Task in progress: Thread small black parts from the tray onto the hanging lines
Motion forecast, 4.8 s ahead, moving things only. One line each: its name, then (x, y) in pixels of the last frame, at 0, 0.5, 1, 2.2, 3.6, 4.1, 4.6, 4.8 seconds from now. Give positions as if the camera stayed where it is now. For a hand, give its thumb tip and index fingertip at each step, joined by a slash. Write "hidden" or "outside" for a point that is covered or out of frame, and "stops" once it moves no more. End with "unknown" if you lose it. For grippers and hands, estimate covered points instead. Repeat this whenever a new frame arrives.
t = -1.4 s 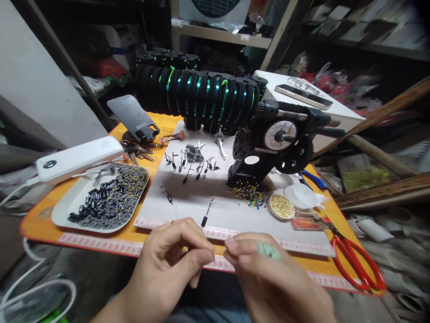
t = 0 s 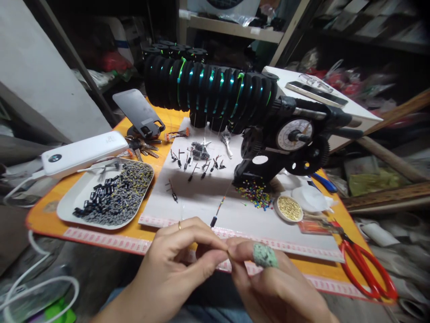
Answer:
fishing line rig with black cylinder: (214, 221) (213, 219) (206, 215) (214, 223) (217, 215) (213, 209) (200, 206) (216, 217)
left hand: (223, 253)/(230, 257) (220, 241)/(216, 250) (215, 251)/(225, 252) (216, 249)/(214, 254) (215, 249)/(220, 260) (211, 251)/(222, 256) (212, 252)/(218, 257) (213, 253)/(221, 261)
right hand: (236, 265)/(238, 284) (227, 248)/(220, 248) (230, 250)/(223, 258) (232, 254)/(221, 255) (231, 254)/(224, 262) (233, 253)/(223, 255) (230, 255)/(224, 257) (226, 254)/(223, 267)

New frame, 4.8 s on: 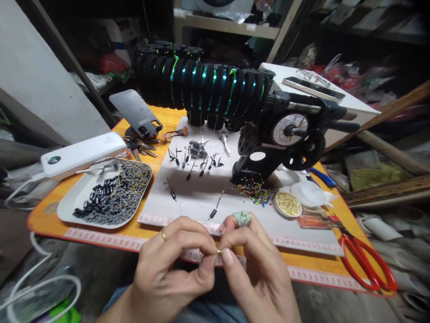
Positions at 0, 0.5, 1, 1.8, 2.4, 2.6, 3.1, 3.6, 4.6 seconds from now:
fishing line rig with black cylinder: (213, 214) (227, 216) (218, 209) (228, 218) (215, 211) (218, 210) (221, 194) stops
left hand: (210, 250)/(218, 256) (213, 253)/(215, 267) (213, 255)/(217, 260) (215, 261)/(222, 272) (214, 258)/(214, 265) (213, 253)/(211, 260) (201, 231)/(213, 235) (198, 225)/(205, 230) (199, 225)/(204, 231)
right hand: (224, 250)/(220, 262) (226, 259)/(229, 272) (230, 251)/(227, 262) (220, 254)/(214, 263) (233, 259)/(218, 255) (230, 255)/(220, 256) (229, 240)/(224, 241) (228, 235)/(223, 232) (238, 237)/(236, 238)

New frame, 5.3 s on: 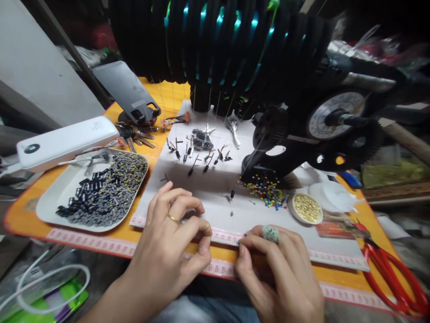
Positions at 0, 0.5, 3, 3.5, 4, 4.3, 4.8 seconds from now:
red-handled scissors: (385, 270) (385, 270) hidden hidden (391, 280) (396, 282) (396, 282)
fishing line rig with black cylinder: (232, 194) (236, 224) (250, 251) (245, 245) (246, 244) (249, 242) (262, 237)
left hand: (202, 232)/(208, 241) (218, 282)/(239, 282) (264, 279)/(273, 301) (258, 270)/(268, 300) (259, 273)/(258, 293) (256, 270)/(256, 273) (229, 286)/(245, 271)
right hand: (247, 249)/(245, 248) (253, 300)/(247, 300) unknown

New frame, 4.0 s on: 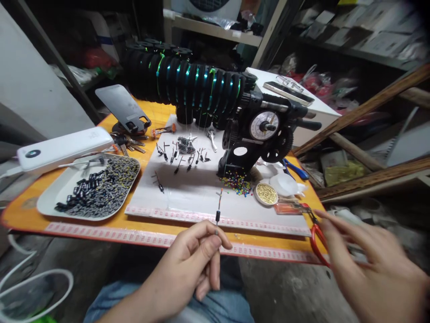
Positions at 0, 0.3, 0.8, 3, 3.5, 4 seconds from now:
fishing line rig with black cylinder: (218, 216) (217, 211) (226, 205) hidden hidden hidden
small black tackle part: hidden hidden hidden hidden (88, 199) (145, 248)
left hand: (225, 232)/(227, 250) (222, 227)/(226, 238) (206, 249)/(219, 240) (111, 206)/(110, 211) (100, 194)/(102, 198) (145, 248)/(144, 240)
right hand: (315, 227)/(305, 216) (211, 207)/(207, 214) (225, 199)/(222, 211) unknown

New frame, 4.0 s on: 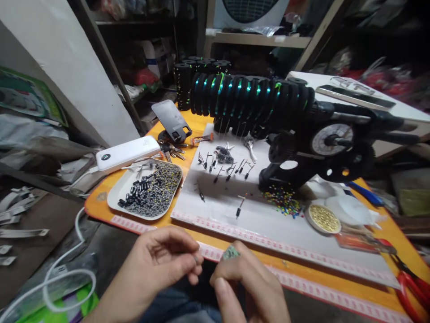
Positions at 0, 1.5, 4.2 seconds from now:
small black tackle part: (198, 258) (217, 276) hidden
left hand: (200, 259)/(196, 250) (220, 271)/(220, 278) unknown

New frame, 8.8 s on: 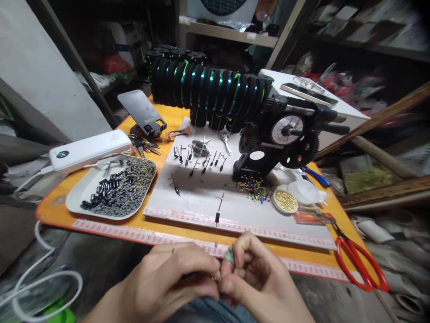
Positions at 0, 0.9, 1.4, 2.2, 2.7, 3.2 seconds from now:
fishing line rig with black cylinder: (217, 217) (221, 215) (228, 221) (207, 213) (202, 211) (208, 210)
left hand: (216, 296)/(227, 275) (206, 256)/(210, 252) (236, 264)/(265, 247) (198, 242)/(210, 266) (207, 238)/(214, 248) (213, 231)/(216, 241)

